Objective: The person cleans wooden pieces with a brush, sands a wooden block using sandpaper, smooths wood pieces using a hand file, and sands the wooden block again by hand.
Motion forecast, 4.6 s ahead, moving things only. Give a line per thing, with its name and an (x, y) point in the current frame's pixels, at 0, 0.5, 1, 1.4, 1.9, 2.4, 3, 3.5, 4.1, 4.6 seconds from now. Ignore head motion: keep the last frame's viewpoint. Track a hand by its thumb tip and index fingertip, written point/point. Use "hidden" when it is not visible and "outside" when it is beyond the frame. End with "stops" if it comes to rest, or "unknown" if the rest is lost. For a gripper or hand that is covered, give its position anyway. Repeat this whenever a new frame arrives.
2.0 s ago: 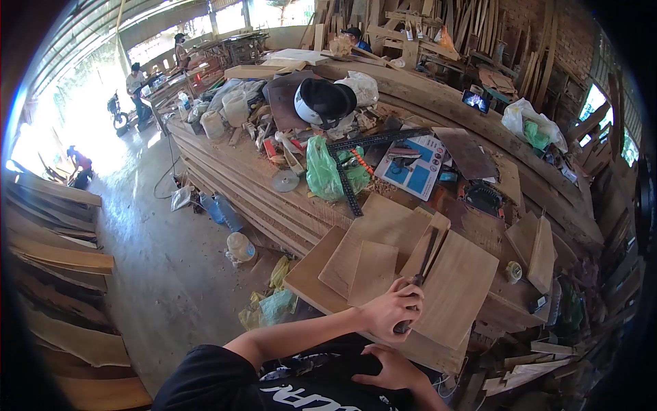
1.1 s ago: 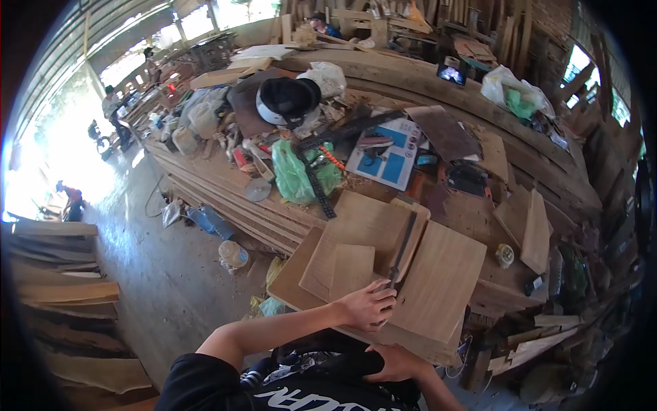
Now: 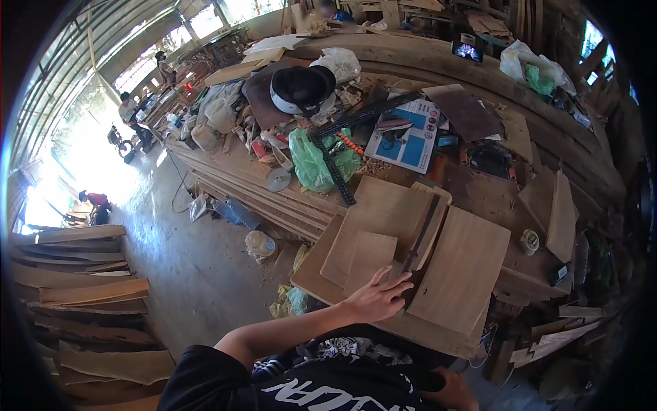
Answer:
metal hand file with dark handle: (416, 247) (416, 247) (416, 247) (416, 247) (416, 247) (412, 247) (394, 243) (393, 253) (378, 255) (392, 267)
right hand: (417, 389)/(428, 367) (451, 410)/(453, 347) (466, 369)/(476, 372) unknown

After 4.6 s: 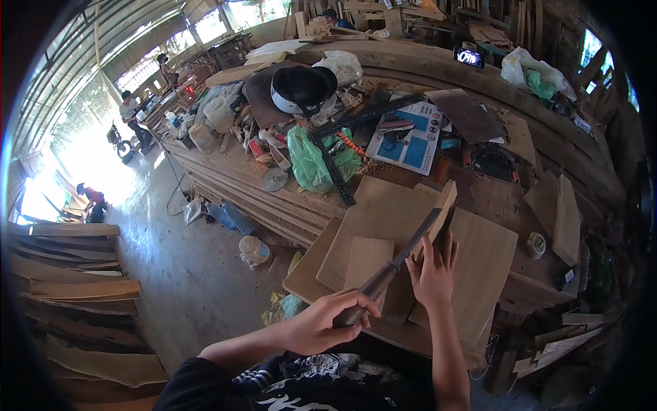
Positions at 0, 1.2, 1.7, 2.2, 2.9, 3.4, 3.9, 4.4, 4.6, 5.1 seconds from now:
metal hand file with dark handle: (395, 264) (406, 255) (419, 230) (408, 255) (418, 237) (402, 262) (421, 246) (411, 262) (410, 264) (422, 238)
left hand: (357, 330)/(376, 313) (373, 316)/(389, 301) (394, 286)/(407, 271) (374, 315)/(390, 306) (394, 294)/(407, 282) (366, 324)/(385, 312) (391, 306)/(409, 293) (379, 325)/(398, 311) (376, 331)/(396, 317) (399, 298)/(414, 283)

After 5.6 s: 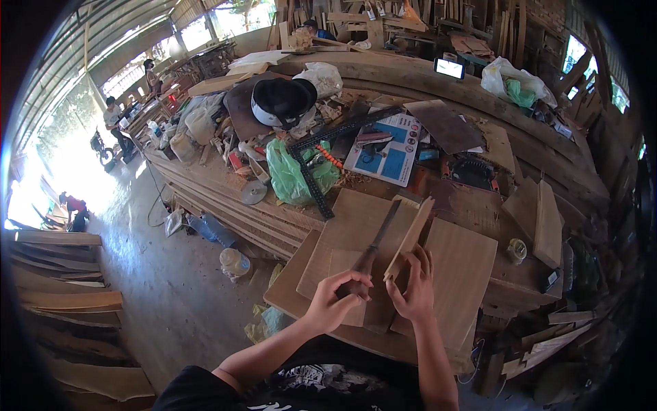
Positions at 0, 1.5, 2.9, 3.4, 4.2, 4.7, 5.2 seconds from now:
metal hand file with dark handle: (373, 248) (454, 291) (449, 286) (416, 295) (401, 282) (404, 254) (407, 247)
long narrow wooden piece: (411, 238) (396, 236) (415, 218) (401, 203) (396, 198) (403, 204) (403, 205)
left hand: (358, 298)/(368, 283) (397, 288)/(415, 268) (409, 217)/(415, 226) (390, 196)/(407, 214) (387, 195)/(409, 208) (396, 202)/(410, 219) (394, 203)/(414, 217)
right hand: (389, 281)/(404, 252) (441, 300)/(428, 301) (433, 305)/(425, 302) (416, 322)/(405, 319) (400, 307)/(389, 305) (402, 277)/(388, 275) (406, 271)/(391, 269)

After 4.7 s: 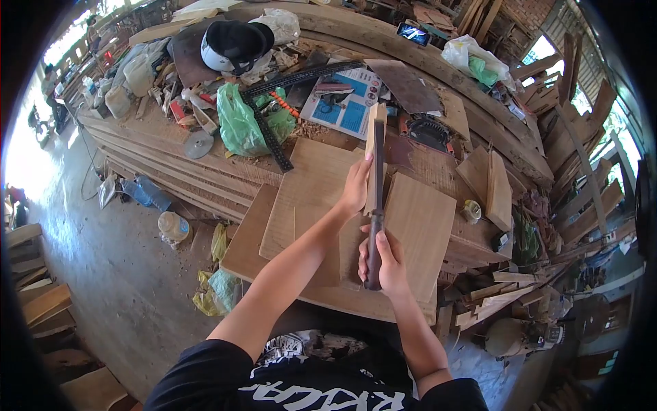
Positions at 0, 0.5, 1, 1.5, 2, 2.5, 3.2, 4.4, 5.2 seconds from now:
metal hand file with dark handle: (378, 207) (380, 200) (368, 226) (381, 194) (384, 229) (422, 252) (426, 235) stops
long narrow wooden piece: (373, 156) (374, 157) (365, 154) (374, 164) (375, 166) (391, 158) (367, 168) stops
left hand: (365, 153)/(377, 172) (364, 154)/(382, 170) (352, 148)/(372, 171) (357, 150)/(380, 173) (360, 153)/(382, 177) (385, 172)/(373, 153) (293, 297)/(288, 290) (272, 346)/(272, 341) (280, 343)/(298, 325)
right hand: (382, 230)/(363, 229) (384, 224)/(365, 222) (373, 252)/(355, 251) (389, 217)/(368, 217) (390, 256)/(376, 255) (413, 277)/(410, 275) (420, 270)/(439, 255) (366, 346)/(363, 328) (375, 346)/(377, 335)

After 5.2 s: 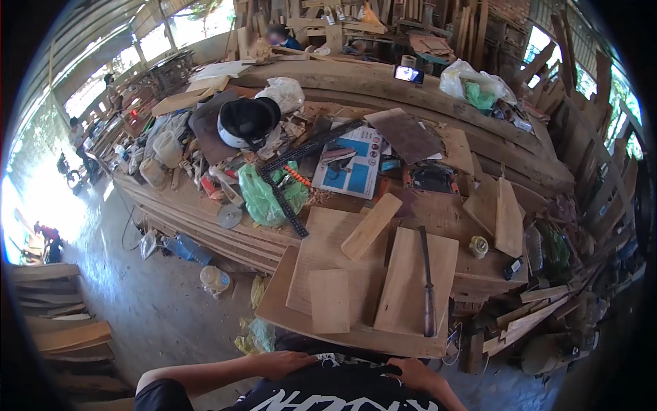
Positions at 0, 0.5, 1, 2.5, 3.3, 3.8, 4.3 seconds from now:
left hand: (301, 372)/(316, 359) (296, 377)/(304, 372) (287, 378)/(304, 366) (272, 391)/(278, 383) (275, 390)/(269, 388) (286, 372)/(289, 371) (343, 364)/(333, 365)
right hand: (381, 376)/(387, 367) (380, 371)/(383, 363) (382, 373)/(390, 369) (386, 380)/(391, 376) (374, 370)/(369, 367) (384, 374)/(386, 370) (374, 376)/(368, 372)

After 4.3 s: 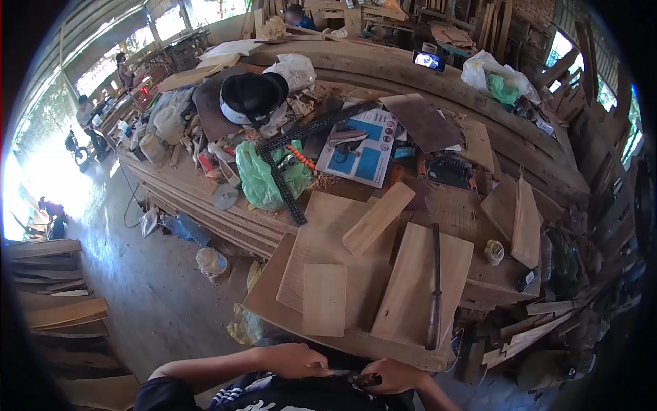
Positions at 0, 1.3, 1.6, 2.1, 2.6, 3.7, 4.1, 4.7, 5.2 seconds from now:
small rectangular wooden block: (324, 300) (324, 300) (326, 294) (360, 300) (351, 295) stops
left hand: (330, 373)/(320, 372) (345, 334)/(345, 323) (351, 316)/(350, 283) (369, 326)/(384, 296) (347, 308)/(347, 269) (364, 296)/(354, 250) (355, 305)/(353, 265) (335, 262)/(307, 226) (367, 155)/(358, 133)
right hand: (364, 389)/(358, 382) (421, 307)/(436, 285) (422, 306)/(438, 286) (426, 305)/(437, 286) (427, 305)/(439, 289) (493, 273)/(500, 264) (453, 271)/(465, 260) (389, 274)/(397, 258) (380, 315)/(387, 305)

